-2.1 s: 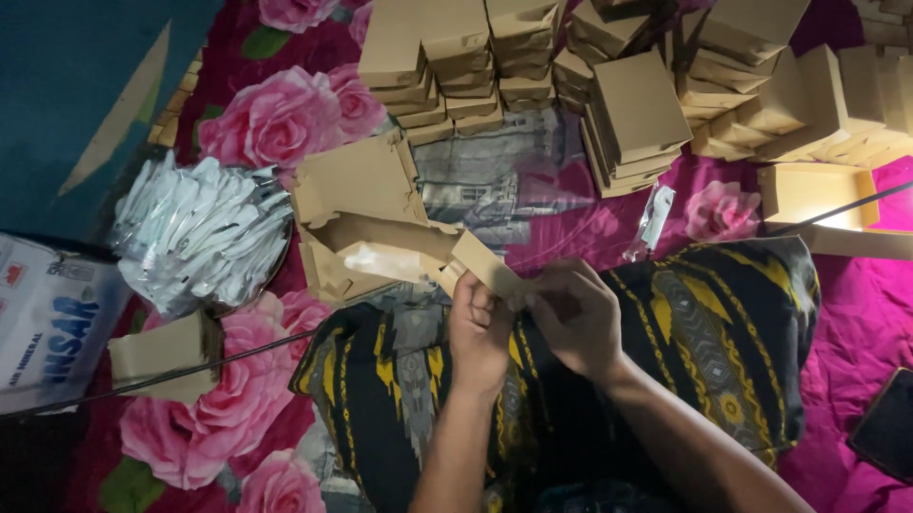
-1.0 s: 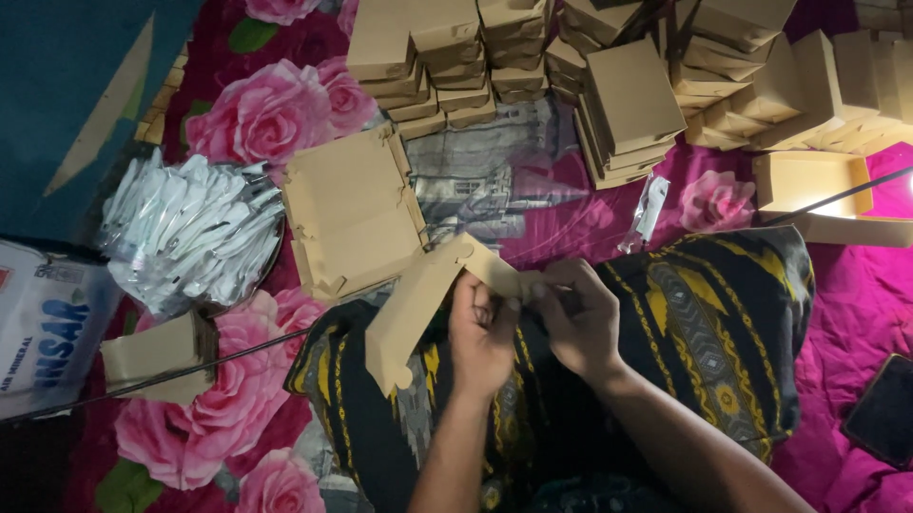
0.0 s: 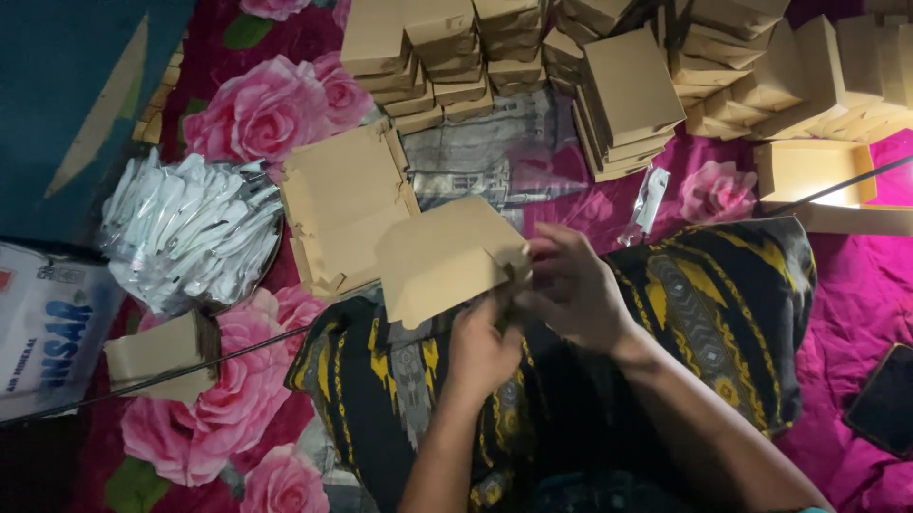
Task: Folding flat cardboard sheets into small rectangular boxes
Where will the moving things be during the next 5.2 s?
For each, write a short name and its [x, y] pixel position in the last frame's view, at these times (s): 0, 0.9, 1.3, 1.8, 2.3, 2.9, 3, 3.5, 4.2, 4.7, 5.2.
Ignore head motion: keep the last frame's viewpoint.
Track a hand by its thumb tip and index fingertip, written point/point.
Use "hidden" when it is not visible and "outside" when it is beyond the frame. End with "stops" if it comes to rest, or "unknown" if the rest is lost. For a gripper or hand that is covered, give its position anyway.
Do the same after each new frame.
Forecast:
brown cardboard box blank: [449, 262] [437, 265] [451, 257] [459, 264] [463, 267] [482, 269] [494, 266] [510, 287] [487, 276] stops
left hand: [518, 316]/[518, 286] [474, 287]/[470, 269] [468, 302]/[470, 307] [469, 303]/[465, 305] [466, 292]/[475, 304] [481, 303]/[488, 311] [484, 307]/[493, 323] [496, 327]/[496, 327] [486, 292]/[496, 296] [491, 295]/[502, 305] [482, 294]/[480, 288]
right hand: [519, 298]/[541, 228] [501, 309]/[483, 289] [499, 307]/[497, 291] [497, 298]/[511, 290] [502, 289]/[512, 285] [496, 346]/[503, 250] [505, 315]/[504, 233] [512, 250]/[514, 254] [516, 284]/[516, 261] [503, 286]/[506, 262] [503, 272]/[500, 254]

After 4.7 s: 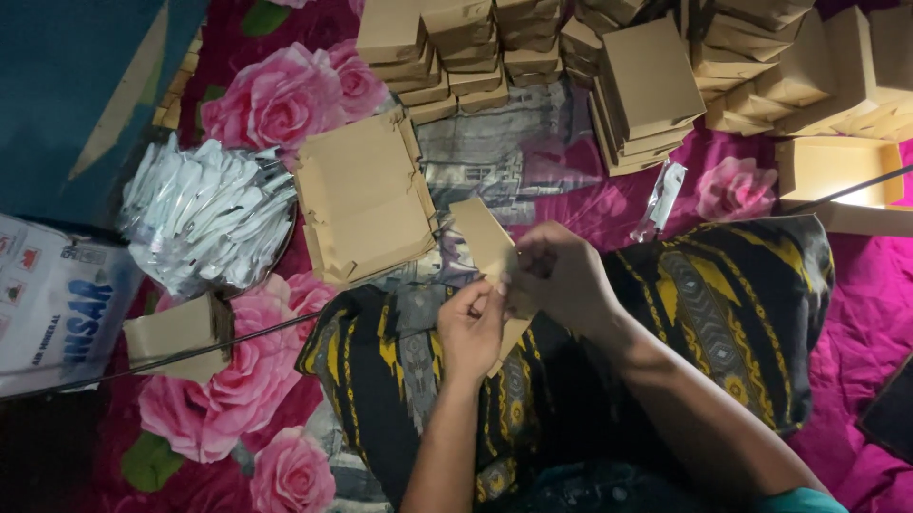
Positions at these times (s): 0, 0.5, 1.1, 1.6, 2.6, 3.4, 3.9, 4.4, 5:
brown cardboard box blank: [494, 266] [494, 267] [508, 269] [514, 257] [461, 214] [455, 213] [462, 214] [464, 216] [482, 220]
left hand: [502, 286]/[512, 296] [492, 285]/[490, 279] [493, 286]/[486, 274] [501, 297]/[494, 282] [463, 220]/[436, 201] [475, 231]/[473, 225] [481, 233]/[481, 234] [484, 234]/[483, 230] [498, 247]/[485, 234]
right hand: [514, 277]/[518, 253] [515, 263]/[512, 245] [519, 278]/[516, 236] [525, 291]/[524, 231] [522, 235]/[521, 200] [503, 246]/[514, 236] [506, 240]/[520, 238] [503, 249]/[515, 239] [504, 234]/[516, 204]

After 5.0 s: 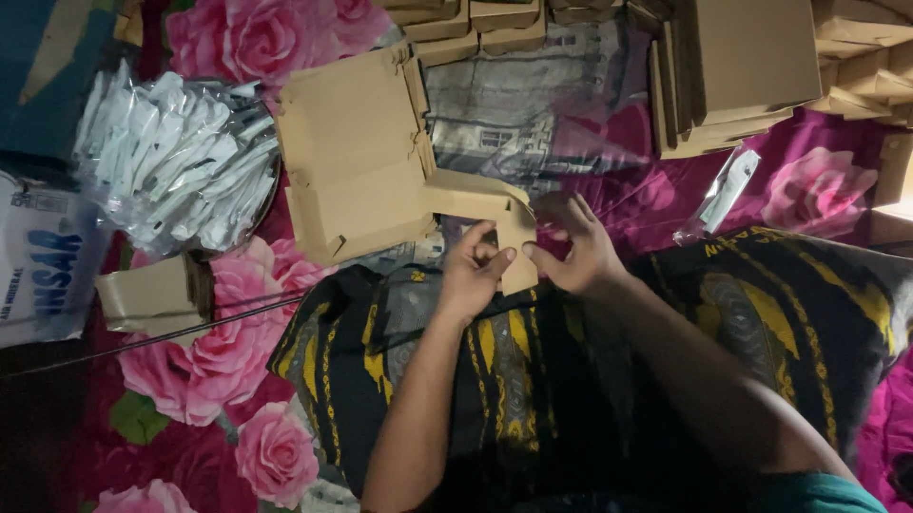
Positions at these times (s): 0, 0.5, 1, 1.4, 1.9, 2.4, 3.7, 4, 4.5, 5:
brown cardboard box blank: [492, 221] [495, 228] [495, 231] [495, 234] [496, 234] [498, 236] [551, 205] [565, 229] [550, 220] [549, 225]
left hand: [509, 250]/[496, 229] [508, 251]/[507, 234] [495, 245]/[496, 239] [493, 243]/[495, 240] [498, 248]/[501, 240] [501, 247]/[502, 241] [540, 279]/[545, 272] [499, 254]/[501, 252] [455, 226]/[463, 201] [462, 242]/[465, 211]
right hand: [517, 250]/[537, 213] [535, 234]/[515, 222] [537, 244]/[519, 242] [534, 238]/[519, 246] [533, 247]/[513, 246] [541, 247]/[517, 248] [676, 153]/[604, 149] [678, 205]/[617, 136] [610, 210]/[602, 152] [640, 199]/[623, 187]

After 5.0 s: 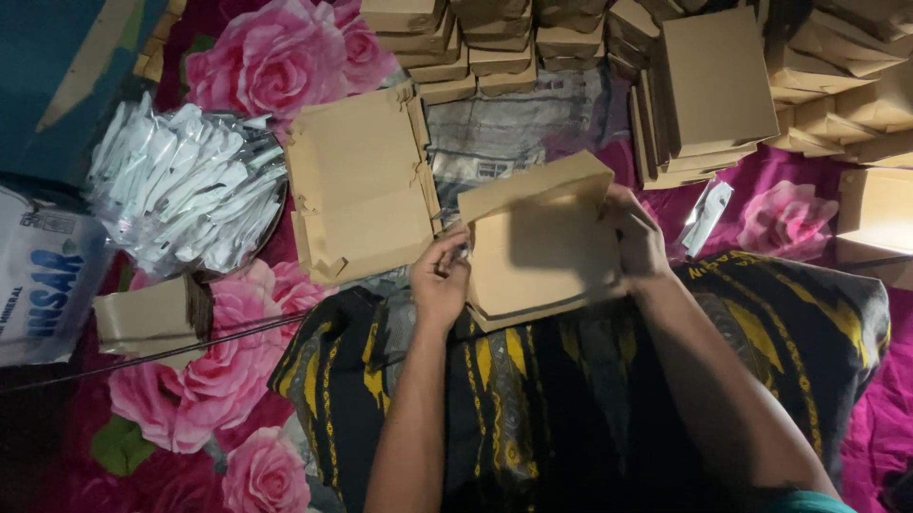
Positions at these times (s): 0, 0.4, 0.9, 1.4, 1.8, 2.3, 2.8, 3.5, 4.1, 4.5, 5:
brown cardboard box blank: [542, 242] [534, 250] [549, 449] [541, 511] outside outside [543, 462] [526, 453] [524, 449] [520, 445] [515, 447]
left hand: [460, 256]/[464, 227] [451, 255]/[448, 222] [466, 430]/[470, 399] outside/[466, 449] outside/[482, 463] outside/[481, 502] [481, 505]/[466, 446] [518, 496]/[491, 463] [537, 497]/[535, 486] [534, 500]/[547, 492] [549, 491]/[553, 484]
right hand: [624, 219]/[609, 208] [590, 246]/[598, 228] [616, 409]/[603, 361] [637, 456]/[600, 414] outside/[586, 433] [638, 496]/[610, 442] [629, 471]/[624, 398] [579, 462]/[571, 408] [552, 472]/[556, 422] [569, 464]/[566, 426] [571, 478]/[567, 432]

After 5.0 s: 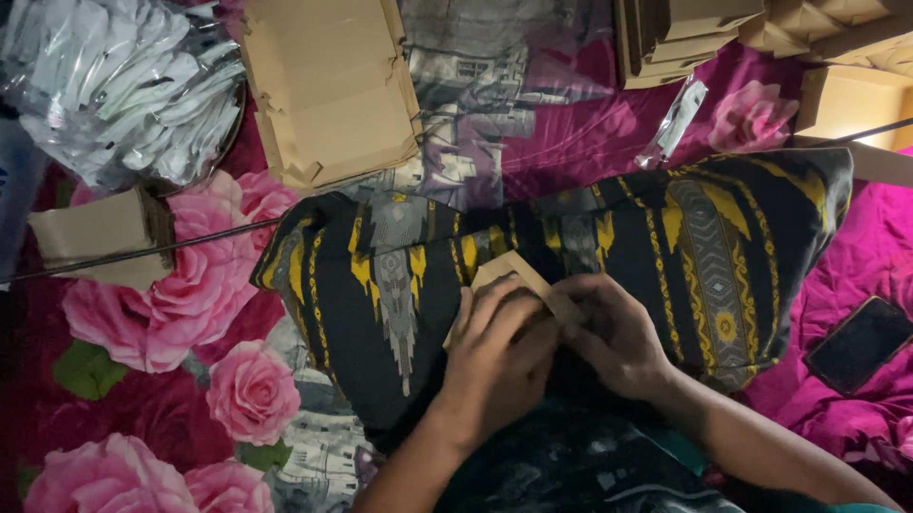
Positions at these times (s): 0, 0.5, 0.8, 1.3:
brown cardboard box blank: [514, 304] [504, 305] [512, 278] [509, 193]
left hand: [549, 332]/[553, 326] [552, 342]/[535, 286] [555, 298]/[513, 228] [446, 153]/[440, 120]
right hand: [566, 328]/[561, 292] [550, 328]/[560, 278] [578, 310]/[556, 276] [573, 236]/[553, 193]

